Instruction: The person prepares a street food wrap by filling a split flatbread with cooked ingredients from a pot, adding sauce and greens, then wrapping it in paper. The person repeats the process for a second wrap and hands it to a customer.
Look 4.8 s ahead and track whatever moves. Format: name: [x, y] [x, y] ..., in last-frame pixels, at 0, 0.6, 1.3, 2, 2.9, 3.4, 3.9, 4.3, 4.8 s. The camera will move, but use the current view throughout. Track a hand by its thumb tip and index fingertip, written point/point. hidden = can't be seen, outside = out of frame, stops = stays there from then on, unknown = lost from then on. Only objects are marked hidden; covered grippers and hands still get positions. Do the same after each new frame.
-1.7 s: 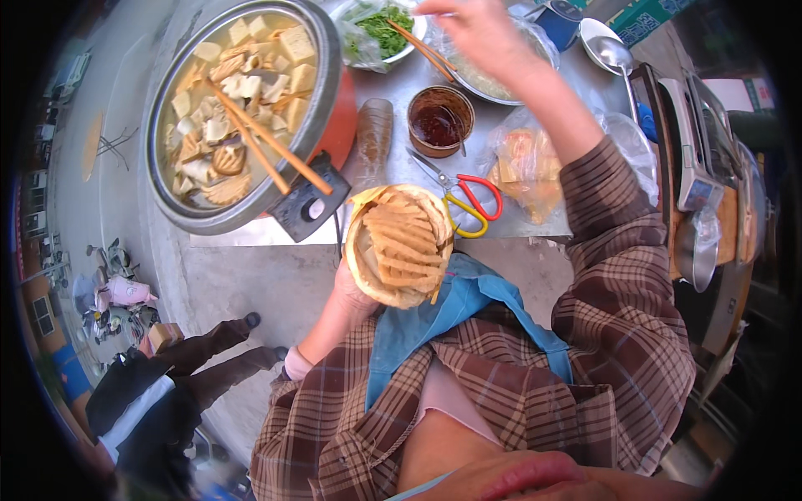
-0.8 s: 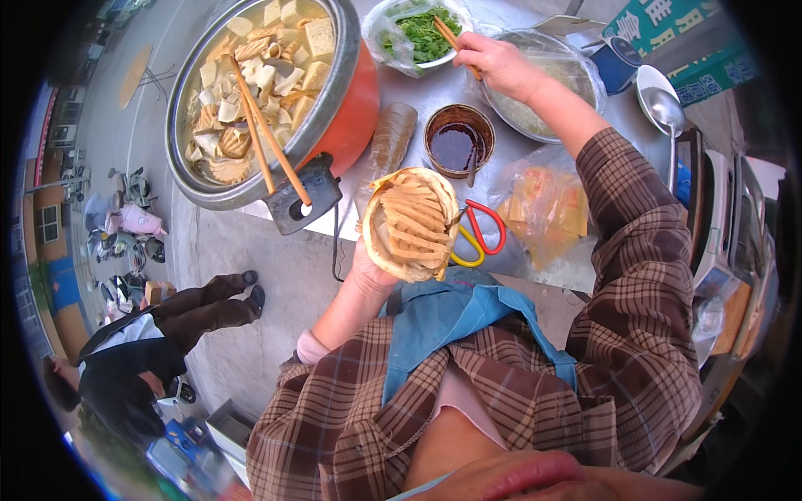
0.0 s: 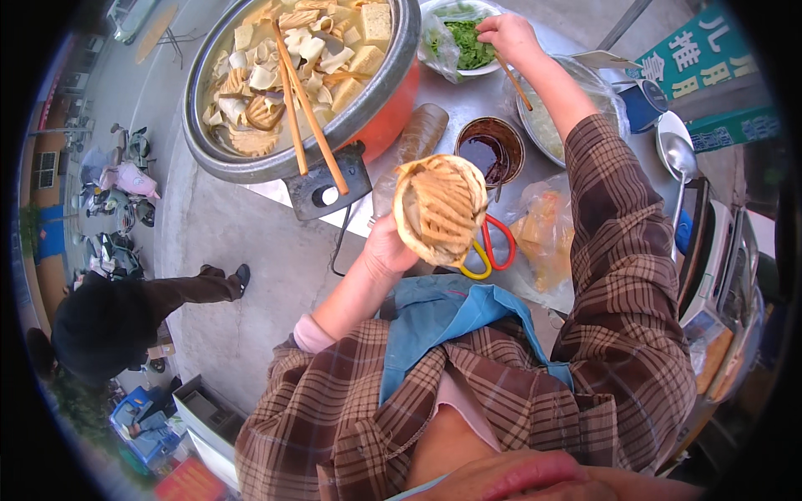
flatbread in yellow paper sleeve: [440, 209] [456, 237] [432, 261] [443, 249] [450, 217] [452, 223] [471, 217] [529, 235] [513, 264]
pinch of cilantro: hidden [459, 242] [426, 277] [425, 242] [436, 209] [435, 218] [450, 213] [511, 229] [493, 260]
metal sauce spoon: [500, 182] hidden hidden [507, 161] [518, 182] [510, 214] [512, 146] [517, 156] [517, 156]
left hand: [389, 181]/[431, 174] [418, 240]/[451, 196] [419, 269]/[440, 222] [398, 227]/[439, 216] [416, 194]/[447, 184] [414, 196]/[452, 189] [444, 186]/[481, 186] [517, 217]/[548, 218] [506, 249]/[532, 246]
right hand: [484, 39]/[481, 31] [467, 239]/[466, 226] [441, 284]/[445, 278] [512, 187]/[512, 179] [583, 225]/[571, 210] [546, 287]/[543, 278] [599, 187]/[603, 169] [709, 243]/[712, 237] [681, 252]/[679, 246]

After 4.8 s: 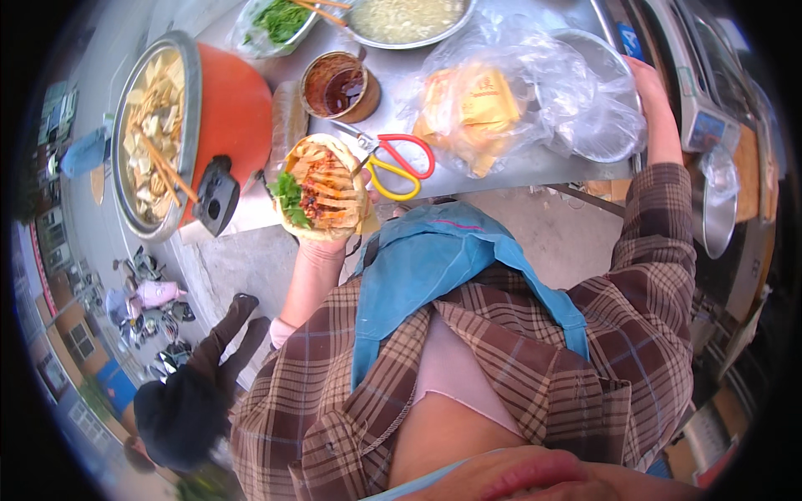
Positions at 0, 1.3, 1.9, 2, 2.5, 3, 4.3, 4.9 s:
flatbread in yellow paper sleeve: [321, 188] [319, 248] [349, 205] [354, 204] [311, 275] [269, 313] [250, 304] [250, 290]
pinch of cilantro: [289, 198] [294, 255] [317, 218] [323, 216] [292, 282] [260, 319] [240, 299] [239, 284]
plastic seasoning bottle: [287, 125] [287, 125] [287, 125] [287, 125] [287, 125] [292, 152] [266, 177] [282, 174]
left hand: [301, 180]/[332, 159] [284, 240]/[323, 217] [299, 204]/[341, 167] [304, 206]/[344, 169] [268, 286]/[298, 247] [243, 320]/[259, 296] [229, 315]/[244, 277] [231, 297]/[241, 265]
right hand: [623, 59]/[617, 55] [492, 167]/[491, 158] [636, 80]/[631, 76] [634, 81]/[628, 78] [379, 220]/[364, 201] [240, 216]/[259, 188] [188, 352]/[158, 333] [193, 349]/[161, 329]

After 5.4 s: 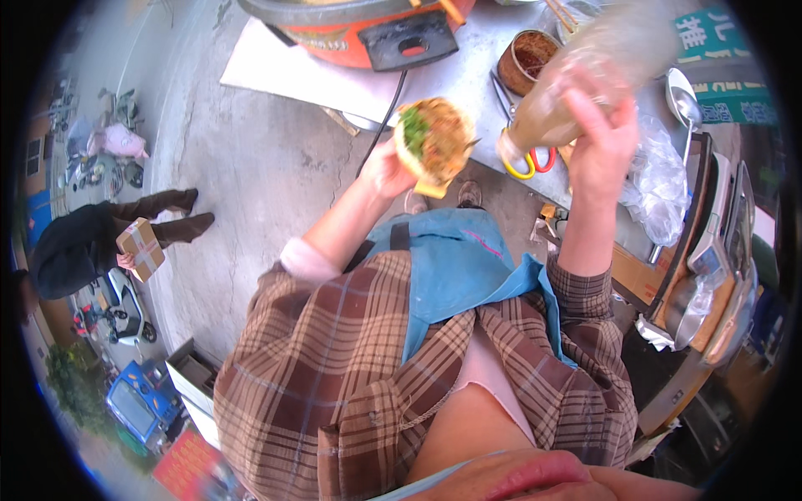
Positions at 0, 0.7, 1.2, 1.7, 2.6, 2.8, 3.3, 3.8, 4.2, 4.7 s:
flatbread in yellow paper sleeve: [434, 143] [500, 126] [660, 198] [671, 145] [659, 142] [662, 141] [675, 149] [672, 152] [666, 155] [661, 147]
pinch of cilantro: [412, 132] [594, 140] [720, 230] [717, 175] [708, 167] [710, 166] [726, 182] [730, 184] [723, 184] hidden
plastic seasoning bottle: [589, 78] [480, 57] stops
clear plastic takeaway bag: hidden hidden hidden [632, 107] [652, 132] [663, 141] [677, 146] [677, 144] [670, 147] [664, 143]
left hand: [398, 125]/[434, 110] [574, 131]/[576, 121] [715, 235]/[708, 217] [710, 180]/[703, 146] [730, 161]/[730, 156] [734, 163]/[734, 155] [746, 168]/[744, 159] [753, 171]/[746, 165] [743, 150]/[734, 144] [716, 120]/[703, 112]
right hand: [567, 95]/[589, 59] [658, 171]/[627, 133] [718, 240]/[733, 222] [715, 184]/[722, 164] [708, 175]/[712, 156] [716, 176]/[724, 163] [744, 184]/[738, 180] [737, 176]/[739, 163] [733, 178]/[731, 174] [727, 199]/[725, 194]

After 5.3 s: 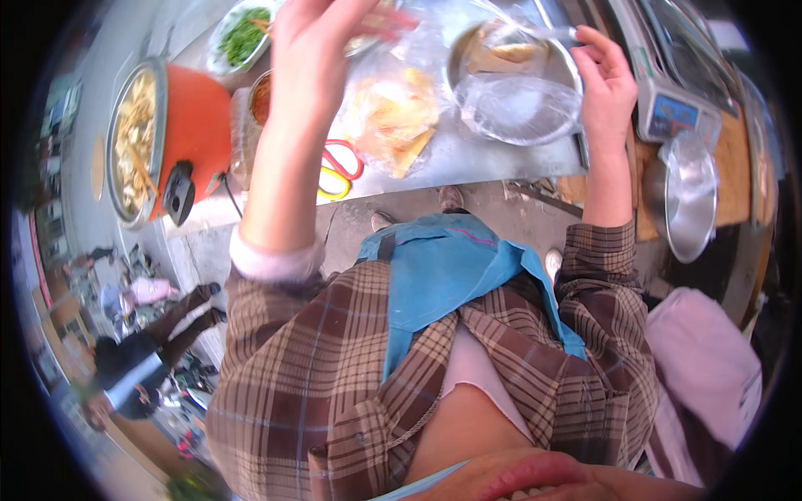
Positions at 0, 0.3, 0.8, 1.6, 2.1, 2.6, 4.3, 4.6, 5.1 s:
flatbread in yellow paper sleeve: hidden hidden hidden [358, 130] [352, 124] [363, 114] [422, 246] [521, 343] [508, 392]
left hand: outside [431, 191]/[441, 184] [349, 188]/[349, 190] [328, 148]/[303, 115] [344, 148]/[333, 118] [341, 143]/[335, 111] [397, 251]/[418, 227] [509, 340]/[522, 313] [507, 378]/[518, 372]
right hand: [582, 55]/[586, 37] [564, 140]/[565, 132] [408, 178]/[411, 177] [374, 116]/[372, 102] [361, 128]/[374, 95] [372, 102]/[380, 85] [439, 280]/[451, 248] [544, 365]/[540, 346] [514, 414]/[519, 393]

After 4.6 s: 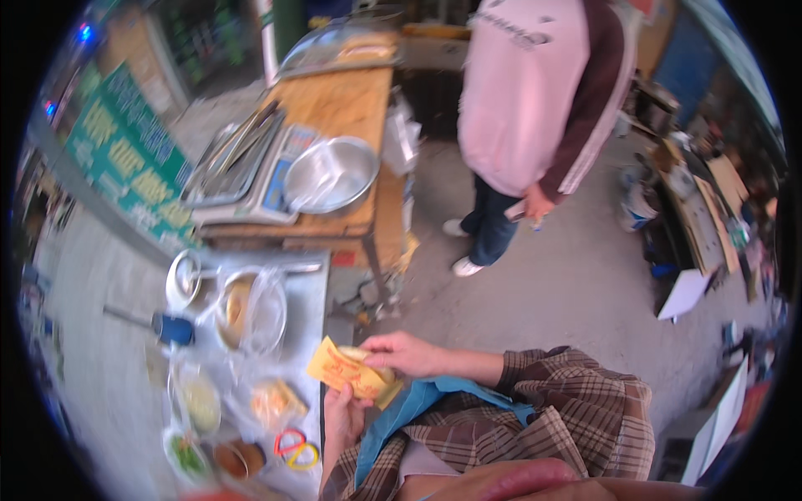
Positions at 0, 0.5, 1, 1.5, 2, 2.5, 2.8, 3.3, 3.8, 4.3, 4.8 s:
flatbread in yellow paper sleeve: [352, 372] [411, 381] [383, 415] [343, 413] [319, 446] outside outside outside outside outside outside
red and yellow scissors: [292, 450] [292, 450] [292, 450] [292, 450] [292, 450] [292, 450] [292, 450] [292, 450] [290, 463] [309, 464] [338, 491]
left hand: [344, 382]/[349, 364] [380, 385]/[402, 369] [348, 415]/[375, 399] [317, 423]/[333, 405] [315, 456]/[316, 439] outside outside outside outside outside outside
right hand: [363, 359]/[354, 359] [433, 377]/[421, 369] [411, 406]/[393, 401] [359, 399]/[351, 398] [319, 424]/[316, 427] [322, 491]/[317, 491] outside outside [302, 479]/[290, 480] [316, 492]/[306, 482] outside

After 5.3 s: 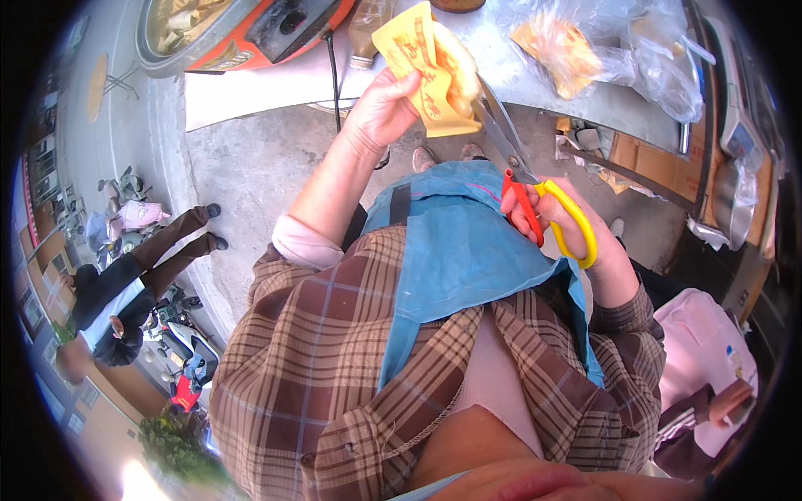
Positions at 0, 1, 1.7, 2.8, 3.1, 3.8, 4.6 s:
flatbread in yellow paper sleeve: [430, 70] [447, 87] [379, 115] [397, 77] [352, 100] [307, 150] [193, 195]
red and yellow scissors: [528, 182] [533, 178] [528, 168] [458, 60] stops
left hand: [412, 71]/[431, 50] [410, 56]/[443, 47] [351, 92]/[376, 79] [349, 83]/[417, 67] [322, 81]/[370, 63] [278, 128]/[313, 92] [169, 212]/[174, 175]
right hand: [534, 197]/[517, 214] [557, 198]/[530, 216] [515, 183]/[527, 199] [433, 105]/[428, 93] [372, 133]/[366, 116] [311, 183]/[303, 144] [119, 12]/[130, 6]

